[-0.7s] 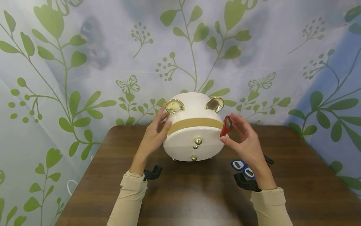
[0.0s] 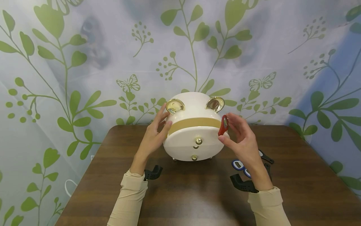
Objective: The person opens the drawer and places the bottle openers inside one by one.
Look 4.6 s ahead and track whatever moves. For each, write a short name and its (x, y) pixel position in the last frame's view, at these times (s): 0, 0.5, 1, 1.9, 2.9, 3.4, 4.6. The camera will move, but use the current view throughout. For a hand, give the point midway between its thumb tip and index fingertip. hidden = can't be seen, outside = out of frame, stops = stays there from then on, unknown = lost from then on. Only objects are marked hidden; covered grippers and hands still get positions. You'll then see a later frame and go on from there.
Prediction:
red bottle opener: (223, 126) (218, 128) (215, 128) (211, 127) (203, 122) stops
right hand: (227, 125) (225, 127) (221, 128) (217, 126) (216, 126) (219, 128) (204, 143)

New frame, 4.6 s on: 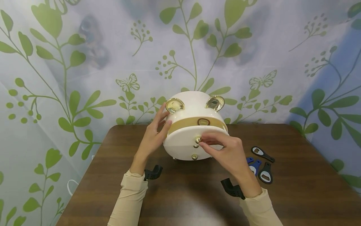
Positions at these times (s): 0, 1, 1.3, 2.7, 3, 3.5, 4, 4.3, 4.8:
white arched top drawer with gold knob: (198, 134) (197, 130) (197, 128) stops
right hand: (204, 142) (202, 138) (202, 136) (201, 132) (201, 135) (199, 141) (199, 144) (198, 145) (197, 147)

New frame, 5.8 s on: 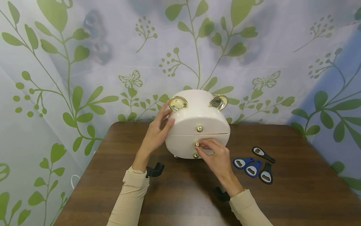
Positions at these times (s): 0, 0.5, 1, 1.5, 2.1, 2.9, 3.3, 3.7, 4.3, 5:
white middle drawer with gold knob: (197, 143) (198, 145) (198, 148) (199, 150) stops
right hand: (199, 146) (200, 148) (201, 153) (202, 157) (203, 155) (204, 156) (205, 156) (205, 157) (206, 156) (237, 140)

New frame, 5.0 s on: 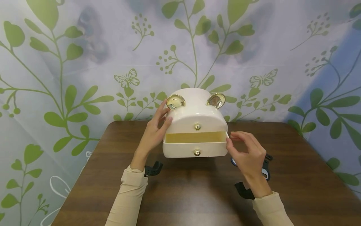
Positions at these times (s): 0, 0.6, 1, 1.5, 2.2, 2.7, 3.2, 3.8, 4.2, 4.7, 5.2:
black bottle opener: (268, 157) (268, 157) (268, 157) (268, 157) (260, 151) (261, 151) (261, 151) (260, 147) (259, 142) (259, 137) (262, 132)
right hand: (234, 137) (258, 131) (263, 136) (266, 145) (264, 150) (265, 153) (265, 153) (265, 147) (264, 144) (263, 139) (263, 133)

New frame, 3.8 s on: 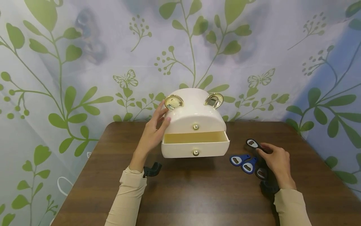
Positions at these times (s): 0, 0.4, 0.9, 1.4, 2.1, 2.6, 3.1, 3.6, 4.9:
black bottle opener: (256, 146) (254, 141) (253, 136) (254, 131) (246, 129) (229, 133) (220, 137) (223, 139) hidden
right hand: (263, 147) (262, 143) (261, 138) (261, 133) (252, 132) (236, 137) (229, 140) (227, 140) (238, 136)

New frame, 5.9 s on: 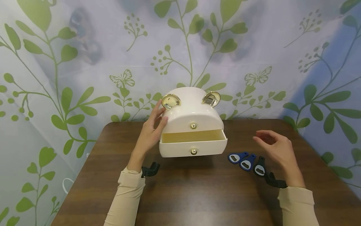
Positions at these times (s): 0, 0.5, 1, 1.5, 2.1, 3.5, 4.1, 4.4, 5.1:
black bottle opener: (260, 167) (260, 167) (260, 167) (260, 167) (259, 167) (264, 162) (260, 150) (260, 145) (257, 138)
right hand: (259, 136) (263, 141) (265, 147) (265, 153) (265, 156) (259, 149) (261, 137) (262, 132) (263, 126)

